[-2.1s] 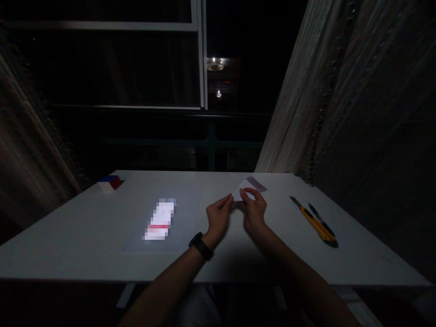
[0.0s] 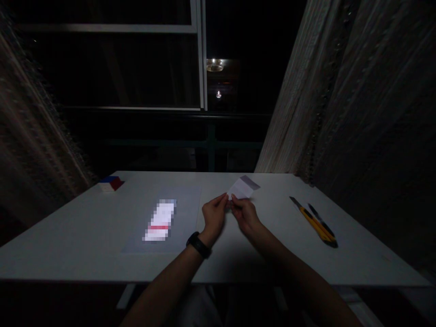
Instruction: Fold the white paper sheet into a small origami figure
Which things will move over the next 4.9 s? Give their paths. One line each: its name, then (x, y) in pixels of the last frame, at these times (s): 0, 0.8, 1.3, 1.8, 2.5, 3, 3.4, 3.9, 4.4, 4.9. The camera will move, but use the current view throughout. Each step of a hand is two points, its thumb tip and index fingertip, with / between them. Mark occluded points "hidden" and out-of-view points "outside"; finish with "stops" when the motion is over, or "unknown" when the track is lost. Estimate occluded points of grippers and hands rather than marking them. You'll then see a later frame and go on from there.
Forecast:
left hand: (228, 197)/(227, 194) (229, 197)/(227, 195) (229, 197)/(228, 194) (232, 199)/(231, 211) (235, 204)/(235, 213) (234, 203)/(234, 211) (234, 203)/(233, 211) (231, 202)/(231, 209) (232, 201)/(232, 209) (232, 200)/(232, 203)
right hand: (232, 197)/(234, 199) (232, 199)/(237, 194) (234, 197)/(240, 192) (236, 198)/(240, 190) (235, 199)/(238, 190) (236, 198)/(240, 188) (236, 198)/(240, 188) (233, 201)/(237, 193) (236, 198)/(242, 189) (234, 197)/(240, 190)

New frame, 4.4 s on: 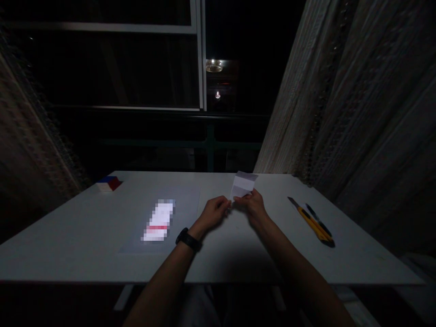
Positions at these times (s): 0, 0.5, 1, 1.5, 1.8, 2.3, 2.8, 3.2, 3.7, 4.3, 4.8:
white folded paper: (243, 185) (239, 186) (240, 186) (239, 187) (237, 188) (236, 188) (234, 190) stops
left hand: (231, 201)/(231, 209) (231, 200)/(230, 203) (228, 199)/(229, 190) (227, 198)/(226, 191) (226, 199)/(225, 191) (225, 197)/(224, 191) (222, 197)/(222, 191) (222, 197)/(221, 191) (223, 195)/(220, 190) (231, 206)/(224, 193) (231, 204)/(224, 193)
right hand: (234, 198)/(240, 190) (233, 198)/(239, 190) (232, 198)/(239, 192) (232, 198)/(239, 193) (236, 196)/(245, 190) (237, 197)/(245, 191) (234, 197)/(243, 189) (236, 197)/(245, 190) (230, 199)/(232, 201) (233, 203)/(237, 203) (237, 202)/(242, 203)

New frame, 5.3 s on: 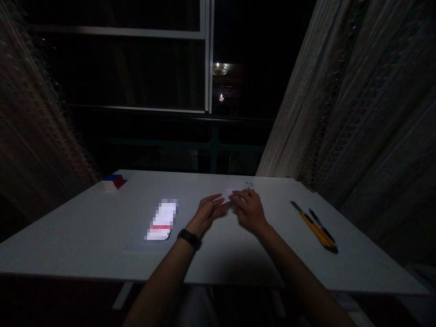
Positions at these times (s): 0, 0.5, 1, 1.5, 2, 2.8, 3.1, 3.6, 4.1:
white folded paper: (230, 197) (234, 206) (239, 207) (241, 205) (240, 203) (240, 223) (239, 222) (236, 218) (238, 196)
left hand: (225, 200)/(222, 194) (230, 203)/(233, 202) (233, 207)/(235, 211) (231, 207)/(234, 212) (229, 200)/(229, 196) (235, 207)/(231, 212) (235, 207)/(231, 212) (229, 202)/(226, 209) (229, 204)/(232, 199)
right hand: (237, 205)/(232, 199) (238, 201)/(235, 200) (242, 197)/(242, 199) (246, 195)/(247, 196) (246, 193)/(246, 194) (238, 211)/(237, 212) (238, 211)/(238, 214) (248, 210)/(247, 213) (246, 190)/(242, 195)

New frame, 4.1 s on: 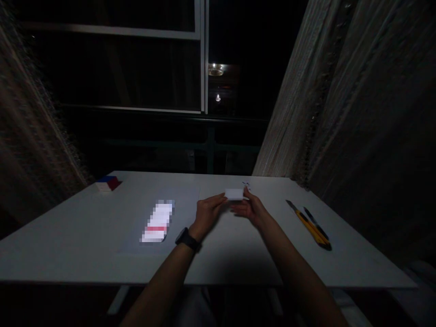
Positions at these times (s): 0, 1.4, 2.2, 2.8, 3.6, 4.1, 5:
white folded paper: (234, 195) (223, 196) (223, 203) (223, 200) (214, 194) (222, 201) (223, 192)
left hand: (225, 204)/(228, 199) (222, 198)/(218, 201) (221, 197)/(221, 202) (223, 199)/(221, 201) (219, 197)/(220, 197) (221, 197)/(221, 206) (222, 199)/(224, 201)
right hand: (242, 190)/(238, 194) (235, 197)/(238, 187) (234, 212)/(230, 206) (227, 204)/(227, 192) (224, 205)/(223, 191) (233, 213)/(227, 205) (234, 198)/(234, 200)

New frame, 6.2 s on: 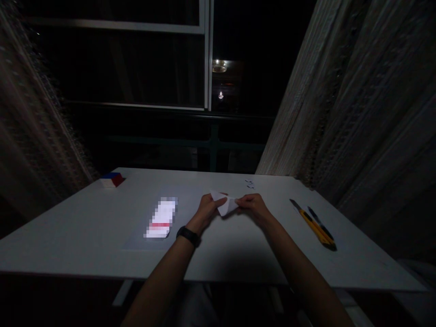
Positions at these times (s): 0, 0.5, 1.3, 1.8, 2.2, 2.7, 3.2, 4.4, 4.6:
white folded paper: (225, 203) (225, 206) (228, 210) (230, 218) (226, 203) (228, 203) (235, 201) (241, 212) (243, 217)
left hand: (227, 199)/(226, 195) (227, 201)/(227, 197) (230, 204)/(228, 196) (233, 210)/(230, 209) (227, 197)/(226, 198) (227, 197)/(226, 196) (232, 203)/(231, 200) (226, 203)/(227, 198) (226, 205)/(229, 201)
right hand: (235, 202)/(238, 205) (238, 204)/(241, 206) (234, 204)/(238, 205) (234, 204)/(237, 200) (231, 202)/(229, 199) (231, 203)/(231, 198) (234, 205)/(234, 195) (241, 206)/(236, 199) (243, 209)/(236, 202)

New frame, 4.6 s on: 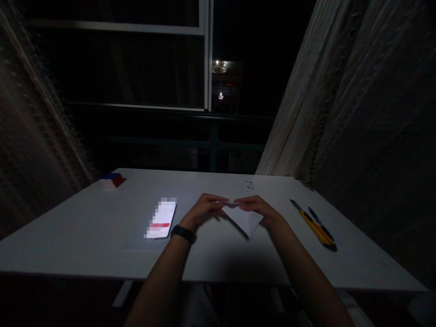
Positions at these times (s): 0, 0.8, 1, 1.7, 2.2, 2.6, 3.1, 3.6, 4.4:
white folded paper: (243, 217) (221, 204) (220, 205) (225, 210) (227, 213) stops
left hand: (226, 206)/(228, 202) (219, 192)/(218, 189) (218, 190)/(217, 186) (227, 197)/(230, 194) (231, 200)/(233, 194) stops
right hand: (242, 209)/(235, 202) (228, 204)/(225, 196) (225, 206)/(221, 197) (233, 197)/(231, 191) (235, 197)/(233, 196) stops

